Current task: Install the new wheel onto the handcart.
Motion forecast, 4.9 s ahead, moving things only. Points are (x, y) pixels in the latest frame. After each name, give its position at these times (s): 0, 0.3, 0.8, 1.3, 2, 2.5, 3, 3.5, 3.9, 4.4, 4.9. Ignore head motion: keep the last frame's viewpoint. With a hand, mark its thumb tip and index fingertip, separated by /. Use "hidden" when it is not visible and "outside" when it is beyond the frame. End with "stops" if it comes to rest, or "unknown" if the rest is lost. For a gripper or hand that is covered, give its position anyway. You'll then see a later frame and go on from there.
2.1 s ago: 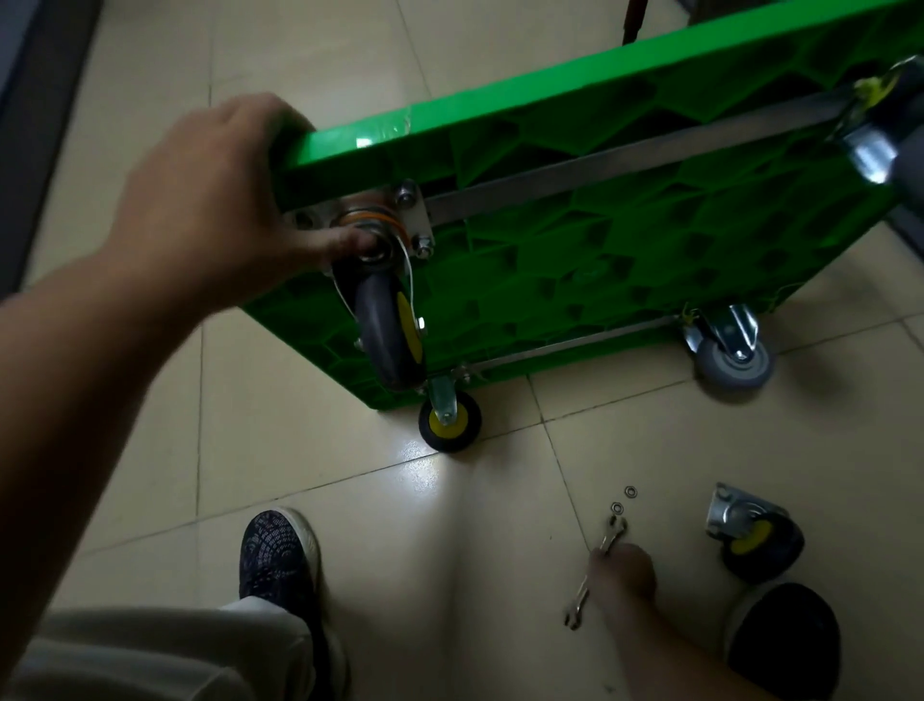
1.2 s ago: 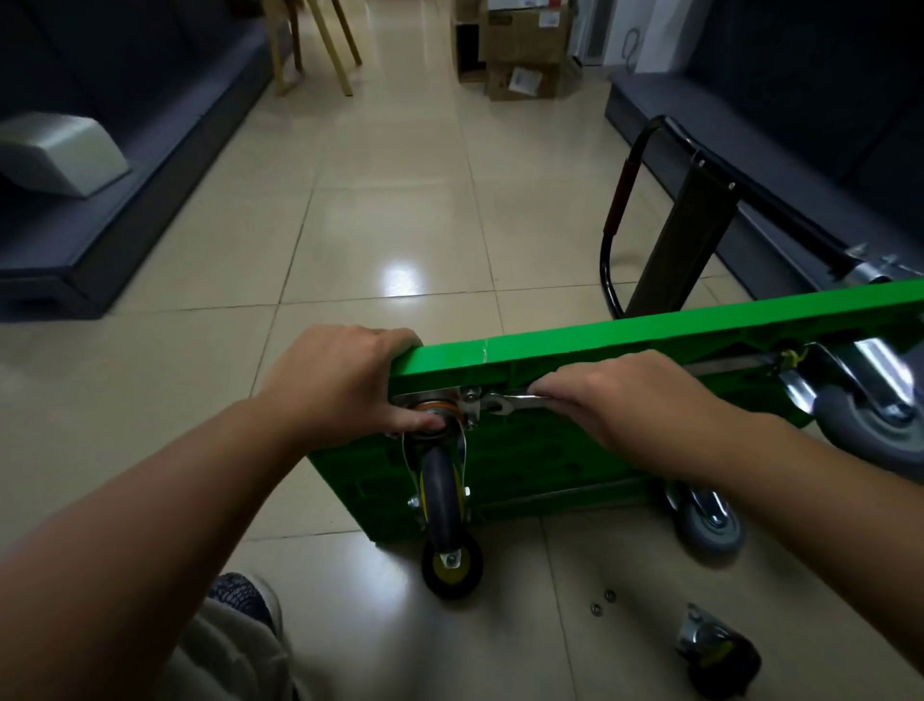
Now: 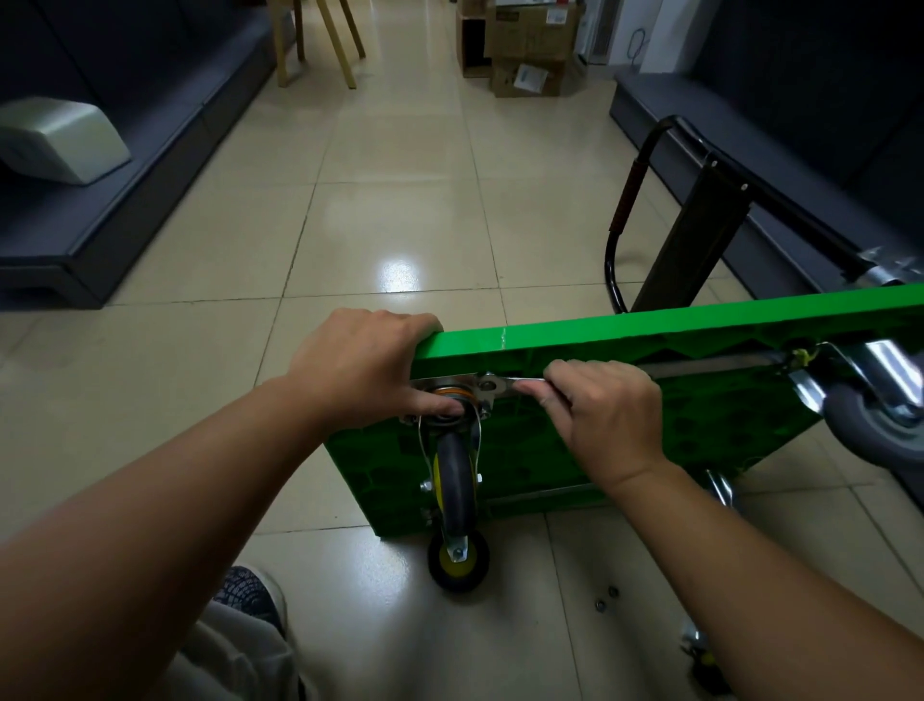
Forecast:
silver open-end wrench: (540, 384) (540, 384) (542, 387) (545, 379) (542, 382) (513, 374) (559, 415) (501, 415) (497, 409) (510, 403) (492, 379)
right hand: (526, 375)/(561, 396) (525, 376)/(557, 398) (527, 386)/(556, 401) (529, 384)/(585, 399) (536, 389)/(575, 395) (526, 375)/(555, 351) (567, 419)/(600, 479) (500, 418)/(487, 459) (494, 404)/(482, 445) (511, 412)/(547, 457) (477, 347)/(520, 321)

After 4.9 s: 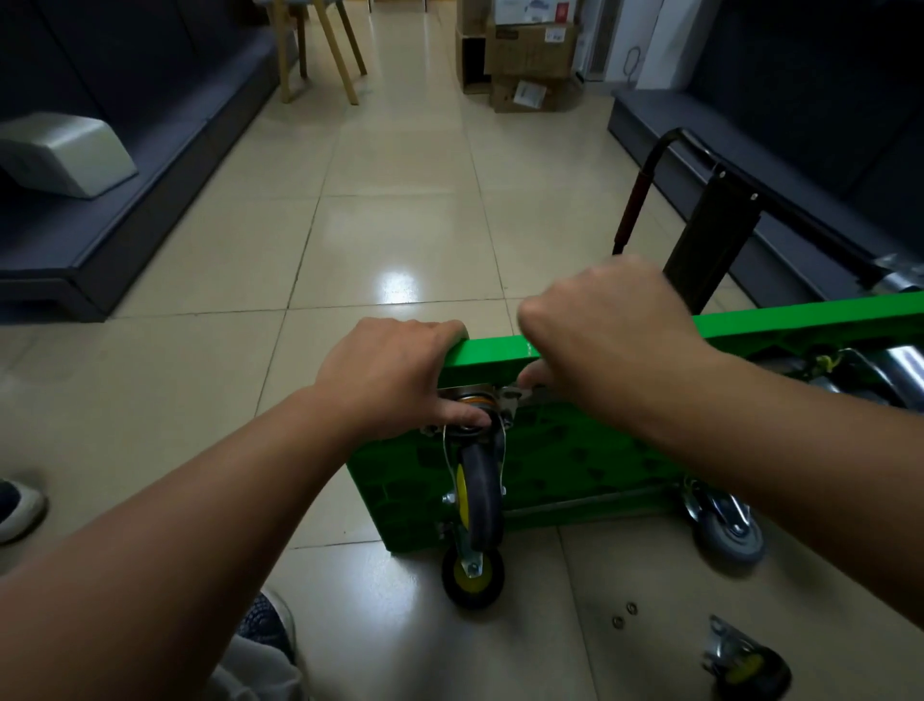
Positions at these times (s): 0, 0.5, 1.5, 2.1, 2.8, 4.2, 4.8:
silver open-end wrench: (525, 387) (545, 425) (561, 362) (531, 425) (557, 408) (520, 410) (589, 377)
small metal nut: (508, 393) (510, 390) (512, 387) (499, 396) (510, 388) (509, 387) (526, 375)
left hand: (492, 418)/(454, 348) (497, 417)/(455, 349) (473, 386)/(459, 344) (468, 394)/(505, 329) (471, 386)/(505, 326) stops
right hand: (507, 355)/(558, 328) (553, 431)/(582, 472) (544, 363)/(599, 343) (533, 426)/(551, 443) (543, 406)/(571, 414) (525, 412)/(531, 430) (577, 387)/(602, 377)

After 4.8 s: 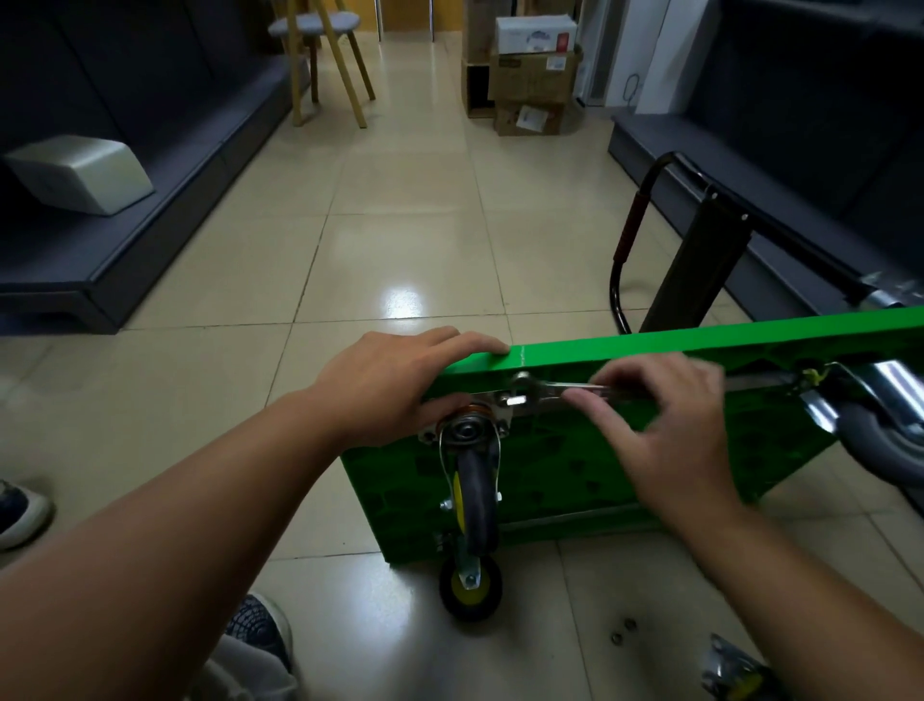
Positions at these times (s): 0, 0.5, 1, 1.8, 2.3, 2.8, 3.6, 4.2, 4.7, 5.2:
silver open-end wrench: (580, 387) (523, 430) (554, 384) (520, 427) (561, 399) (586, 437) (529, 425) (573, 426) (519, 438) (557, 391)
small metal nut: (520, 384) (504, 401) stops
right hand: (568, 397)/(593, 388) (527, 434)/(532, 445) (544, 380)/(580, 378) (523, 434)/(527, 448) (551, 401)/(583, 401) (590, 441)/(586, 456) (526, 430)/(535, 436) (567, 436)/(571, 436) (514, 446)/(517, 449) (553, 398)/(570, 391)

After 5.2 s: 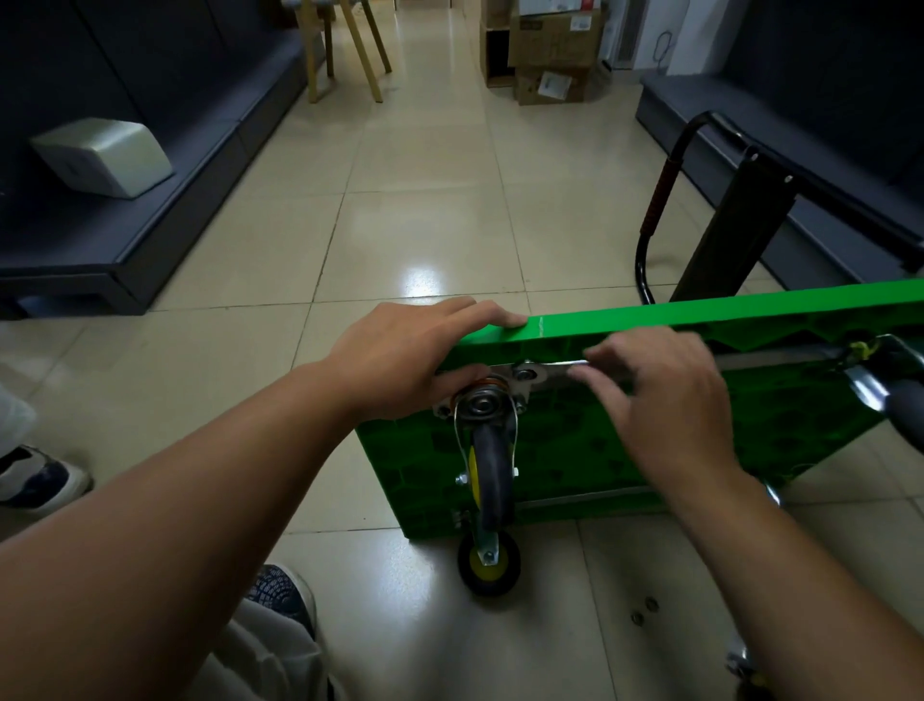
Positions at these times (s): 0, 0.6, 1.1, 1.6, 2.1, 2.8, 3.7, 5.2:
silver open-end wrench: (577, 366) (561, 417) (536, 415) (583, 357) (574, 449) (534, 404) (565, 356) (622, 369)
right hand: (573, 373)/(592, 366) (556, 423)/(564, 422) (532, 418)/(540, 419) (574, 366)/(597, 359) (571, 437)/(573, 439) (532, 408)/(535, 409) (555, 364)/(585, 355) (606, 380)/(614, 375)

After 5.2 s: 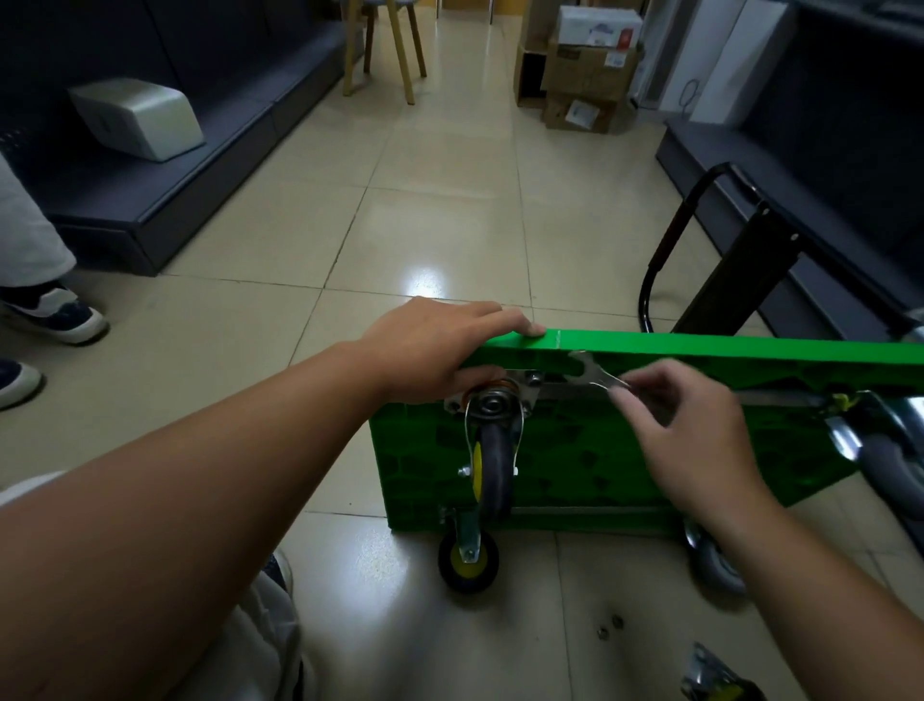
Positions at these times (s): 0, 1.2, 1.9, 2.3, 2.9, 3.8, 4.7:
silver open-end wrench: (627, 387) (577, 382) (544, 428) (539, 416) (596, 394) (551, 411) (553, 439)
left hand: (501, 368)/(532, 320) (468, 358)/(515, 305) (470, 350)/(516, 298) stops
right hand: (611, 396)/(618, 391) (578, 395)/(579, 389) (544, 435)/(546, 430) (539, 418)/(541, 412) (595, 398)/(597, 387) (548, 414)/(551, 406) (553, 431)/(557, 425)

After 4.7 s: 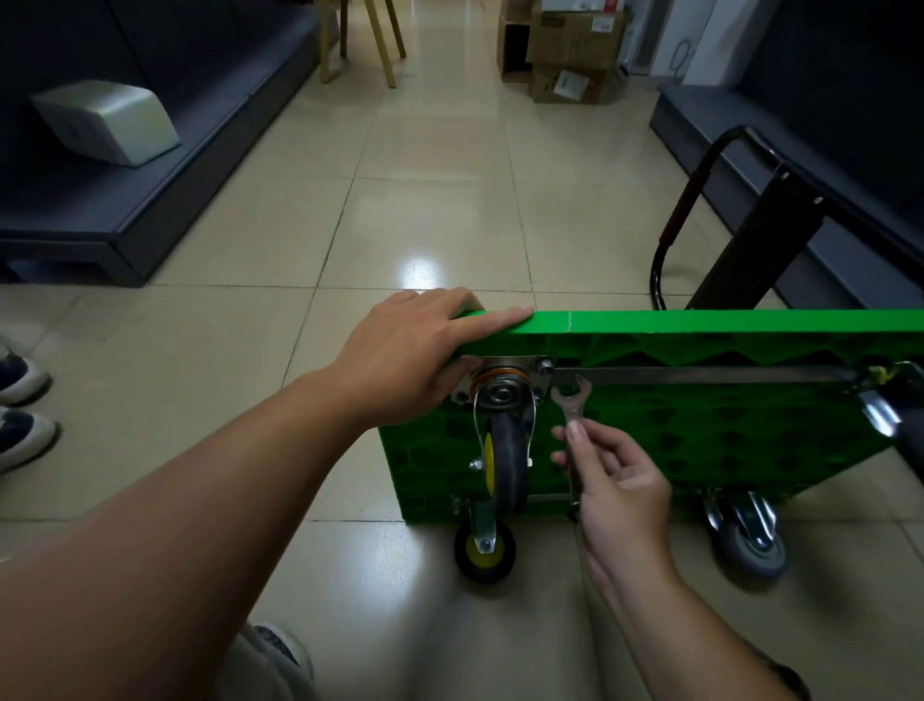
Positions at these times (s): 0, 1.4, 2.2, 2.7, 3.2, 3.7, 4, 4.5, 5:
silver open-end wrench: (573, 439) (579, 461) (585, 390) (606, 424) (548, 411) (625, 360) (612, 426) (551, 424) (615, 366)
right hand: (573, 432)/(576, 424) (582, 443)/(582, 438) (574, 390)/(576, 380) (604, 407)/(611, 398) (551, 407)/(556, 403) (589, 370)/(597, 356) (608, 409)/(618, 402) (551, 409)/(556, 403) (579, 371)/(587, 359)

